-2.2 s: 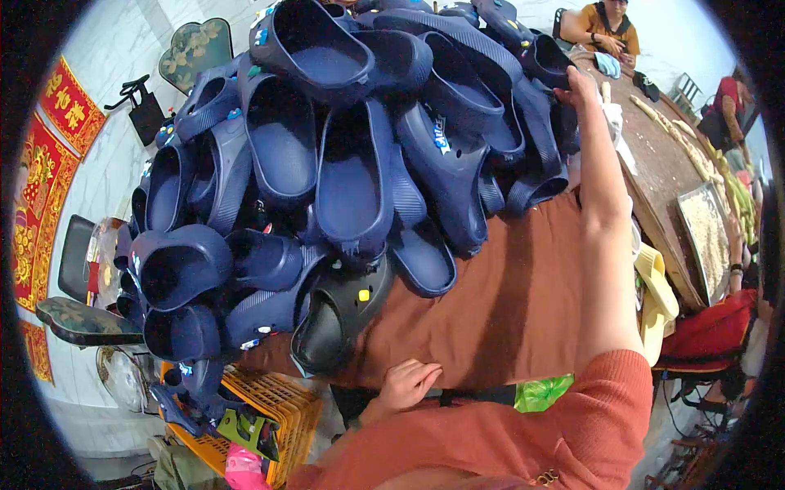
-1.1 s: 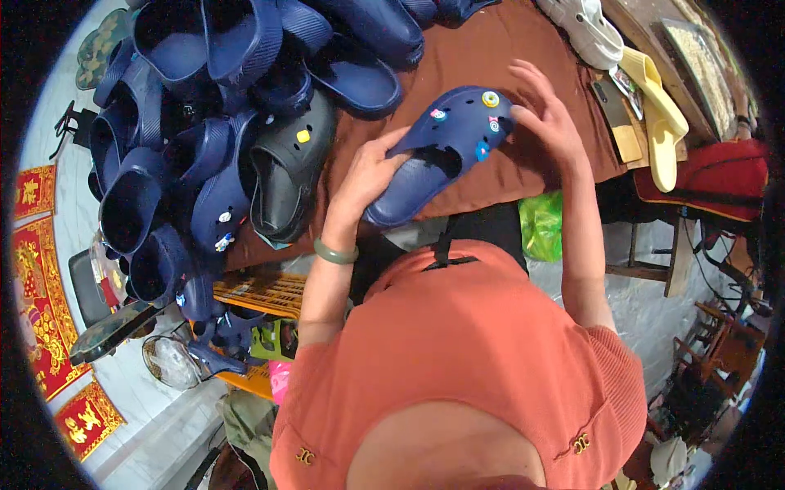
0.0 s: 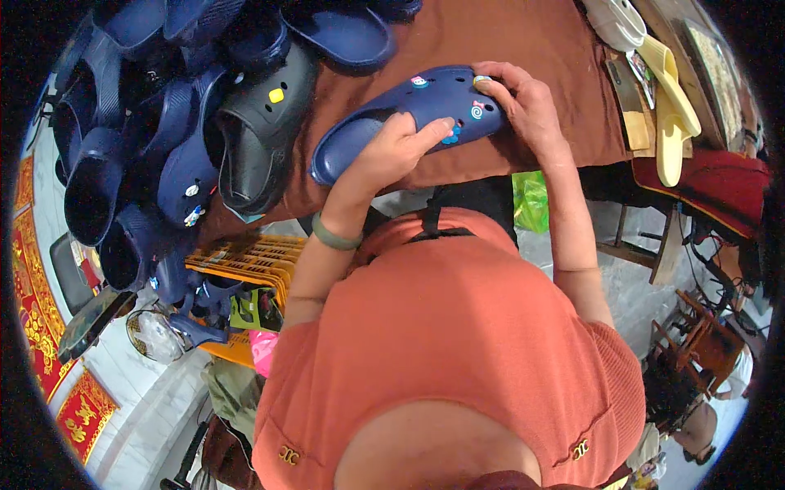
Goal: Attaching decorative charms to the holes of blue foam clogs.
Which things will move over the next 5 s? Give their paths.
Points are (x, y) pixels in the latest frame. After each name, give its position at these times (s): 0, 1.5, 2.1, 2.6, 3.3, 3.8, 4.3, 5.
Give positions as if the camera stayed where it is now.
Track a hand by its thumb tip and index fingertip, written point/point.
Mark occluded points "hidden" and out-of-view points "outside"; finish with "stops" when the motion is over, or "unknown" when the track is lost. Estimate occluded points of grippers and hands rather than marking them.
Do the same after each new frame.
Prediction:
round yellow charm: (482, 81) hidden (533, 46) stops
blue swirl lollipop charm with pink bow: (477, 110) (478, 112) (475, 111) (477, 111) (479, 118) (481, 123) (507, 95) (536, 64)
left hand: (451, 126)/(459, 124) (450, 132)/(454, 134) (455, 125)/(465, 124) (451, 126)/(464, 124) (453, 127)/(466, 124) (452, 127)/(455, 133) (439, 131)/(446, 128) (432, 142)/(445, 123)
right hand: (482, 85)/(478, 70) (514, 48)/(511, 49) (476, 132)/(458, 93) (472, 119)/(474, 100) (476, 121)/(485, 116) (481, 127)/(492, 129) (538, 65)/(543, 55) (410, 83)/(418, 76)

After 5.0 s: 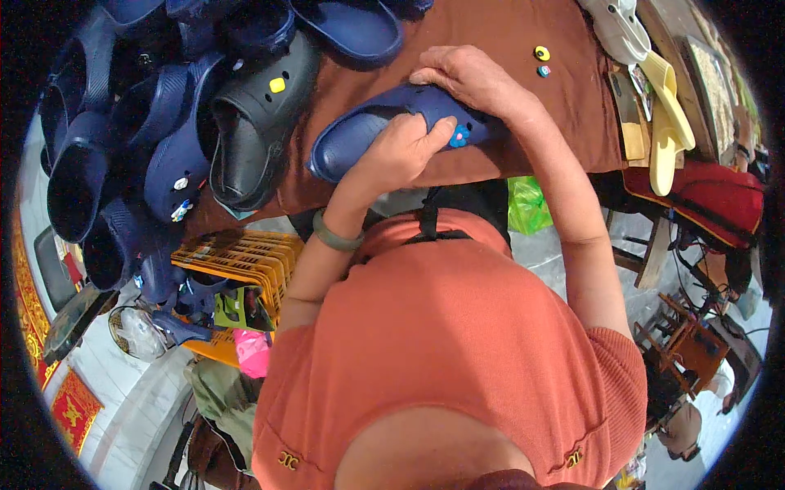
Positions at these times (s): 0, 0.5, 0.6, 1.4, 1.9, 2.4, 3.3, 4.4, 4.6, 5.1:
navy blue foam clog: (407, 122) (406, 120) (406, 119) (415, 112) (415, 101) stops
blue flower charm: (459, 136) (459, 137) (459, 138) (463, 123) (458, 104) hidden hidden (463, 113) (461, 114) (490, 85)
left hand: (437, 143)/(452, 125) (447, 139)/(450, 133) (450, 138)/(450, 134) (460, 104)/(432, 128) (439, 99)/(452, 83) (442, 83)/(429, 116) (442, 81)/(440, 118) (443, 93)/(445, 111) (440, 90)/(446, 105) (442, 92)/(449, 101)
right hand: (417, 81)/(424, 74) (422, 88)/(435, 77) (425, 89)/(438, 79) (518, 64)/(527, 42) (445, 106)/(452, 76) (460, 114)/(462, 102) (454, 123)/(460, 110) (452, 119)/(468, 102) (450, 125)/(467, 102) (470, 89)/(476, 77)

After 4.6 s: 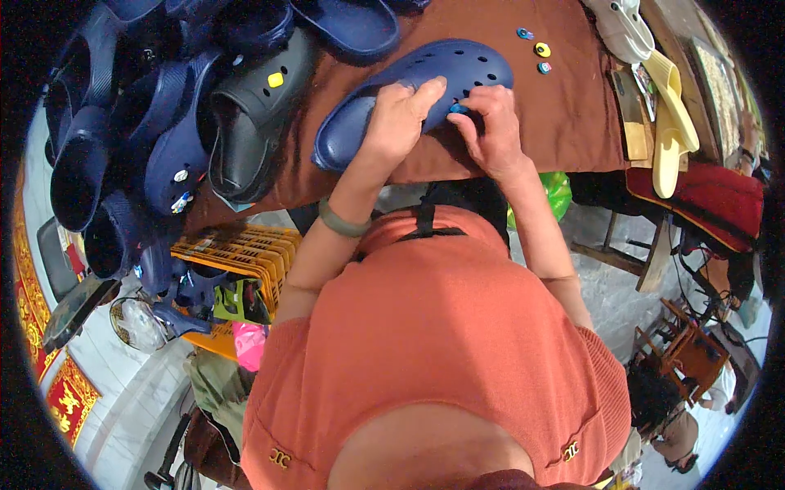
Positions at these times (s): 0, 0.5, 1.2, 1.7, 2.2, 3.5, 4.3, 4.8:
round yellow charm: (542, 49) (542, 49) (539, 47) (498, 56) (479, 62) (477, 59) (476, 56) (480, 52)
blue flower charm: (457, 109) (487, 80) (535, 61) (562, 52) stops
right hand: (447, 120)/(463, 97) (467, 85)/(473, 73) (538, 52)/(545, 42) (503, 58)/(505, 50) (497, 73)/(485, 56) (480, 65)/(483, 54) (484, 60)/(481, 49) (474, 60)/(475, 45)

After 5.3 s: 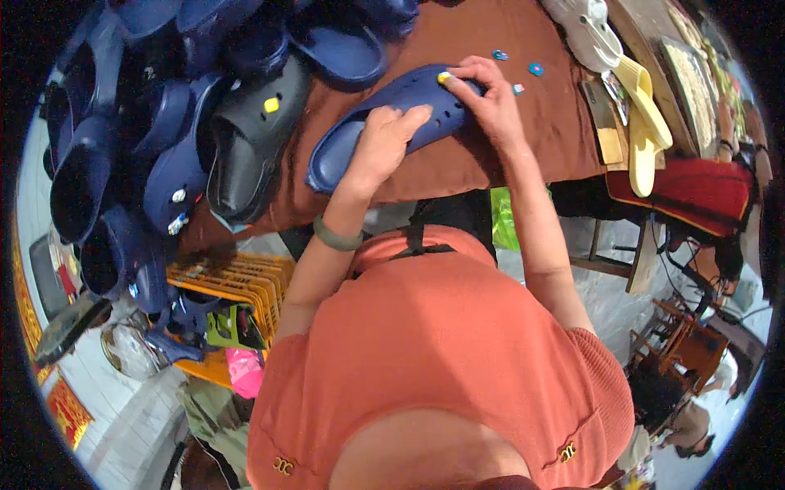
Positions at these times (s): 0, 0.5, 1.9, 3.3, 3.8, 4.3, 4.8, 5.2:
round yellow charm: (444, 78) (474, 67) (469, 82) stops
right hand: (449, 84)/(454, 76) (479, 64)/(471, 61) (471, 88)/(457, 74) (475, 79)/(464, 69) (465, 77)/(473, 70) (467, 80)/(457, 73) (459, 79)/(465, 70) (540, 70)/(546, 65)

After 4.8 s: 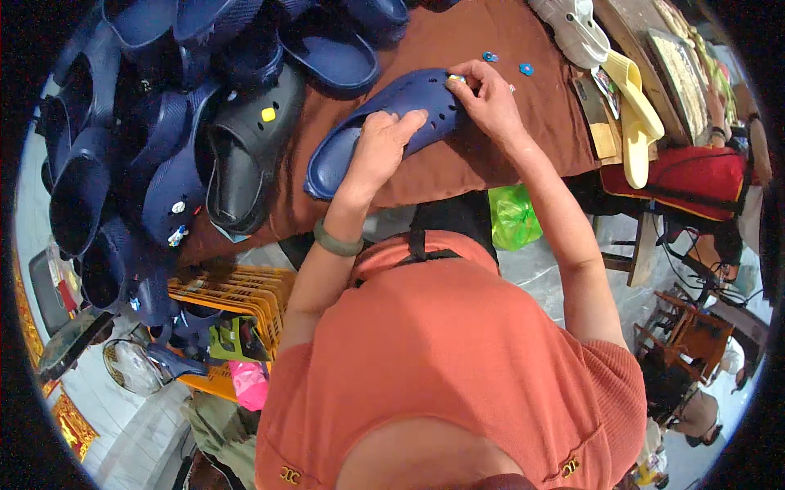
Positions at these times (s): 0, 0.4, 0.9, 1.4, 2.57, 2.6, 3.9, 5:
round yellow charm: (455, 80) (458, 81) (458, 80) (454, 80) (457, 78) (457, 77) (457, 79) (478, 95)
blue flower charm: (526, 69) (526, 69) (526, 69) (526, 69) (526, 69) (526, 69) (487, 109) (547, 81)
left hand: (423, 114)/(417, 139) (419, 119)/(420, 137) (418, 117)/(422, 128) (422, 112)/(421, 137) (429, 114)/(410, 141) (428, 114)/(412, 141) (420, 116)/(417, 137) (447, 153)/(430, 164)
right hand: (451, 83)/(457, 73) (530, 70)/(536, 64) (478, 81)/(478, 66) (460, 83)/(455, 74) (453, 80)/(464, 69) (456, 82)/(466, 70) (490, 111)/(489, 101) (546, 85)/(542, 74)

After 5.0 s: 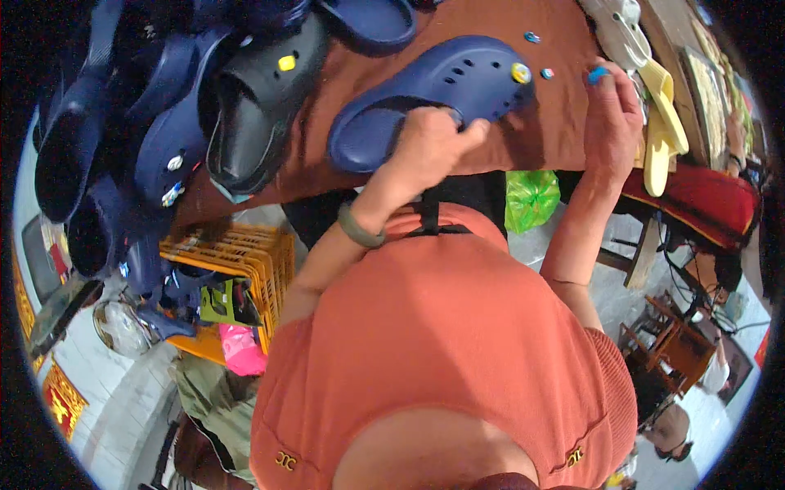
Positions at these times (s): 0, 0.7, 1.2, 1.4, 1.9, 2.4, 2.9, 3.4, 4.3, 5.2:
navy blue foam clog: (429, 98) (430, 90) (426, 89) (423, 89) (405, 101) (402, 96) (422, 90) stops
round yellow charm: (521, 73) (501, 52) stops
blue swirl lollipop charm with pink bow: (547, 73) (547, 73) (547, 73) (547, 73) (547, 73) (547, 73) hidden hidden (474, 96) (472, 94)
blue flower charm: (597, 76) (541, 106) (505, 92) (501, 89) (449, 59) (442, 55) (435, 52) stops
left hand: (480, 128)/(459, 137) (445, 70)/(425, 105) (446, 67)/(434, 100) (466, 93)/(442, 114) (487, 128)/(464, 128) (460, 113)/(457, 114) (453, 100)/(448, 101) (455, 89)/(425, 112) (452, 88)/(440, 107) (451, 90)/(456, 97)
right hand: (594, 79)/(591, 67) (545, 116)/(548, 103) (511, 105)/(513, 93) (508, 100)/(508, 89) (474, 66)/(464, 52) (448, 69)/(444, 63) (506, 59)/(505, 45) (540, 86)/(543, 79) (474, 112)/(483, 100) (475, 111)/(480, 98)

